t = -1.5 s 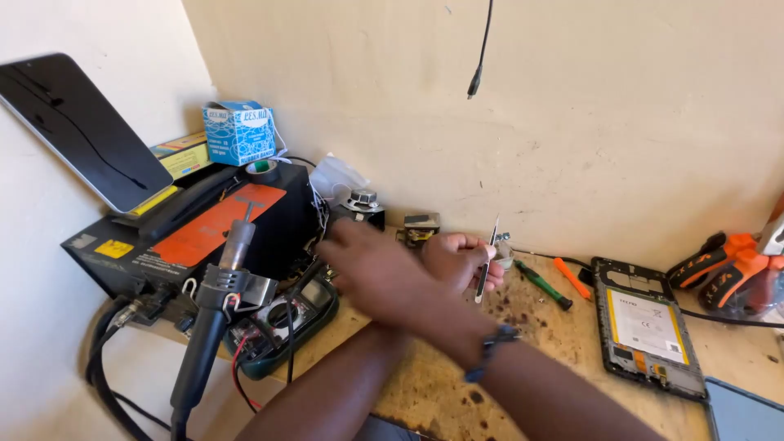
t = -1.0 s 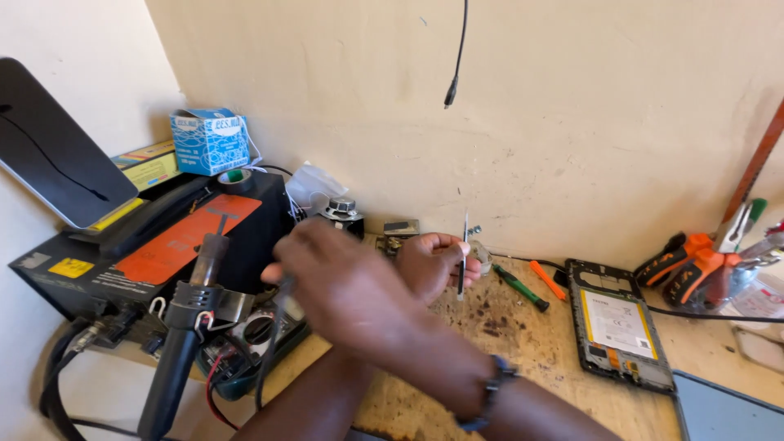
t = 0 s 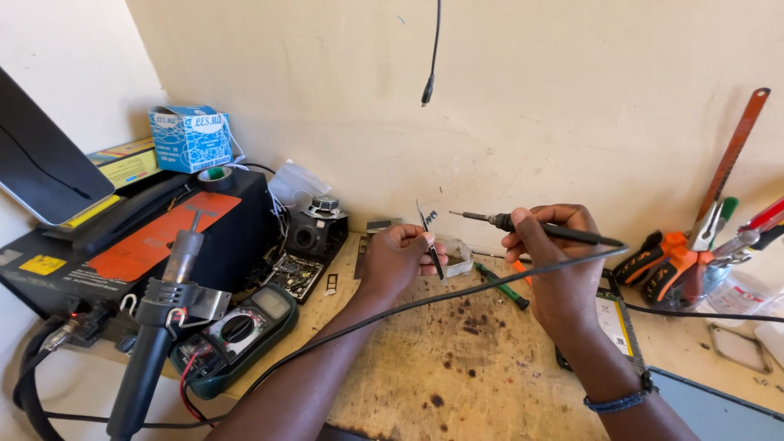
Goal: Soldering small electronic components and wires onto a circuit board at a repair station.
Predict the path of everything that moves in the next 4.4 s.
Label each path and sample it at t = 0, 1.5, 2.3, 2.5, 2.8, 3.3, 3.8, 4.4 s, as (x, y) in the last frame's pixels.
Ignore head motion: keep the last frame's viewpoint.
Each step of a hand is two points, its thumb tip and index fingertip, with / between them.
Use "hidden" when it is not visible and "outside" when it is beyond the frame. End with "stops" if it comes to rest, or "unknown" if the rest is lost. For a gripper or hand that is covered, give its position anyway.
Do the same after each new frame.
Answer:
black soldering iron: (524, 225) (509, 235) (512, 235) stops
right hand: (517, 213)/(531, 222) (495, 222)/(495, 226) (498, 219)/(497, 224) (499, 218)/(498, 223) stops

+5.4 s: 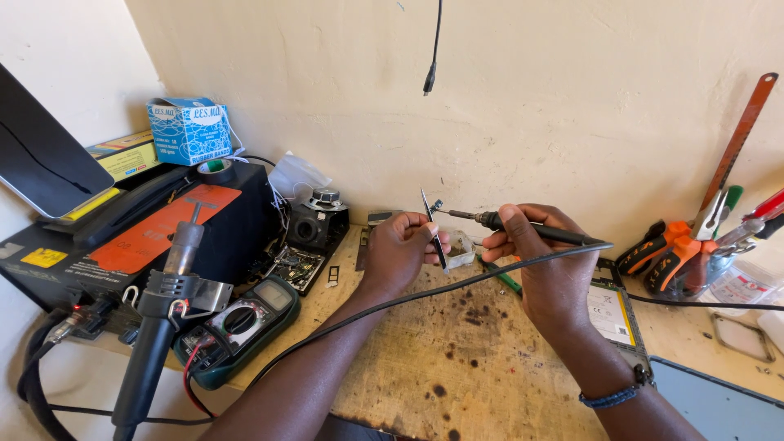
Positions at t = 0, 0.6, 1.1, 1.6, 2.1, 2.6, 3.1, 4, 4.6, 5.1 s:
black soldering iron: (518, 225) (516, 227) (516, 226) (514, 227) (512, 230) (508, 232) (508, 233) (474, 261) (465, 269) (463, 270)
metal tweezers: (434, 230) (433, 231) (434, 230) (432, 230) (433, 229) (431, 231) (431, 229) (372, 199) (391, 211) (392, 211)
tiny blue circuit board: (436, 206) (437, 206) (437, 205) (436, 204) (435, 205) (434, 205) (434, 206) (372, 174) (395, 186) (398, 188)
left hand: (431, 226)/(433, 223) (431, 226)/(433, 224) (432, 226)/(434, 223) (430, 224)/(432, 222) (432, 225)/(434, 223) (431, 226)/(433, 222) (430, 226)/(432, 224) (368, 193)/(369, 191) (390, 205)/(393, 203) (392, 206)/(395, 204)
right hand: (506, 207)/(503, 212) (504, 207)/(502, 214) (506, 208)/(502, 213) (503, 213)/(500, 220) (498, 217)/(495, 223) (497, 219)/(493, 225) (497, 220)/(494, 223) (467, 240)/(462, 255) (455, 259)/(449, 264) (453, 262)/(445, 267)

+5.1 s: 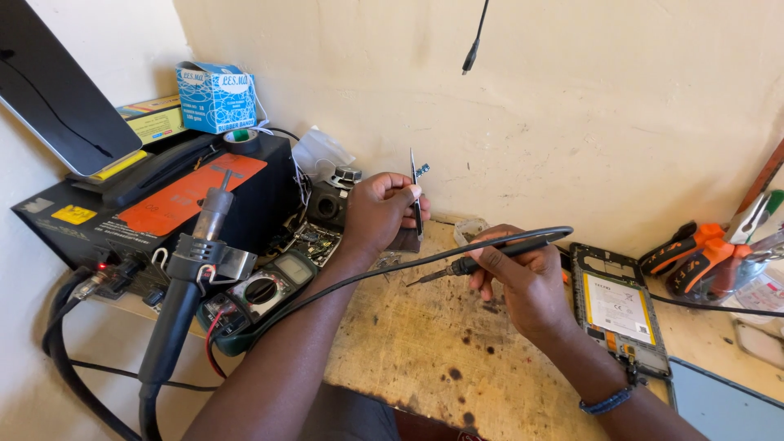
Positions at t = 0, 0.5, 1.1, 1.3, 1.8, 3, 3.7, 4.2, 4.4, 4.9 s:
black soldering iron: (486, 257) (486, 256) (486, 257) (493, 253) (536, 216) (526, 222) stops
metal tweezers: (415, 194) (416, 194) (415, 193) (416, 193) (430, 208) (441, 213) stops
tiny blue circuit board: (423, 170) (422, 170) (422, 171) (423, 171) (438, 183) (448, 190) stops
left hand: (415, 188)/(419, 186) (416, 190)/(419, 188) (416, 190)/(419, 187) (416, 190)/(420, 188) (429, 202)/(433, 200) (440, 208)/(444, 208) stops
right hand: (477, 248)/(468, 253) (477, 249)/(469, 254) (475, 247)/(469, 256) (481, 241)/(477, 246) (522, 205)/(523, 205) (507, 220)/(521, 215) stops

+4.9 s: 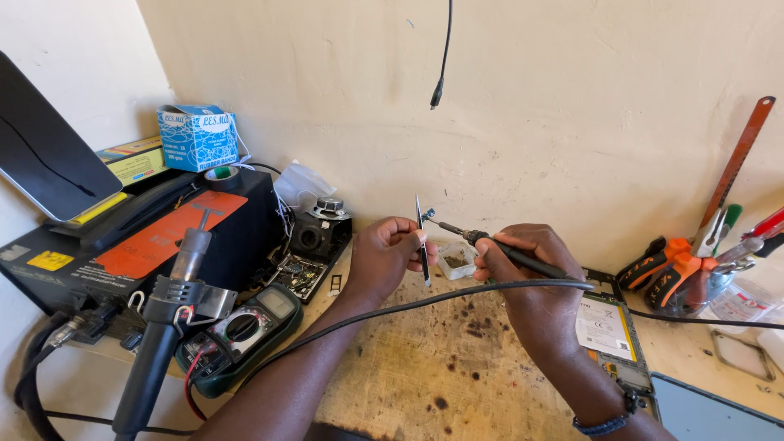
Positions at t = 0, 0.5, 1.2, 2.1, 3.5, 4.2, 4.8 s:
black soldering iron: (501, 247) (499, 248) (499, 249) (500, 248) (508, 250) (509, 238) (498, 224)
metal tweezers: (421, 240) (422, 242) (423, 241) (423, 240) (418, 238) (424, 243) (449, 265)
tiny blue circuit board: (428, 214) (428, 215) (428, 215) (429, 215) (427, 216) (434, 221) (465, 246)
left hand: (422, 233)/(424, 232) (422, 233)/(425, 238) (423, 232)/(427, 237) (422, 234)/(424, 231) (418, 231)/(420, 230) (426, 237)/(427, 236) (454, 260)/(454, 259)
right hand: (482, 243)/(496, 241) (484, 245)/(493, 243) (484, 245)/(489, 246) (483, 246)/(495, 242) (488, 241)/(501, 239) (485, 242)/(499, 229) (477, 250)/(474, 226)

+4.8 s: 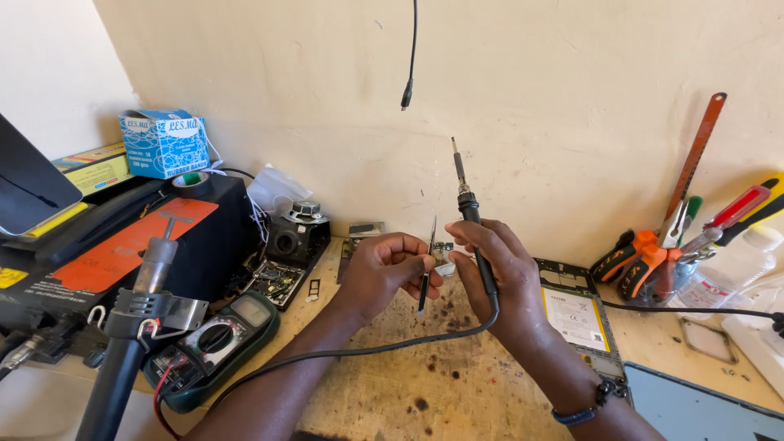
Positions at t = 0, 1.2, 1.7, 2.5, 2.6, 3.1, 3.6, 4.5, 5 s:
black soldering iron: (473, 223) (475, 224) (484, 219) (486, 217) (486, 218) (501, 222) (498, 222) (489, 243) (486, 246)
metal tweezers: (428, 266) (434, 272) (435, 272) (436, 276) (436, 275) (412, 257) (403, 249) (409, 255) (409, 255)
tiny blue circuit board: (442, 246) (449, 247) (455, 241) (457, 237) (457, 238) (420, 215) (405, 211) (411, 216) (411, 216)
left hand: (432, 260)/(432, 259) (440, 267)/(439, 264) (440, 269)/(441, 266) (441, 273)/(442, 271) (442, 274)/(441, 273) (417, 250)/(416, 252) (404, 246)/(405, 247) (412, 252)/(414, 254) (413, 252)/(415, 253)
right hand: (453, 250)/(449, 226) (461, 243)/(451, 222) (468, 238)/(458, 216) (466, 237)/(460, 213) (466, 238)/(460, 213) (498, 225)/(487, 201) (478, 226)/(490, 212) (471, 237)/(479, 238) (465, 239)/(473, 236)

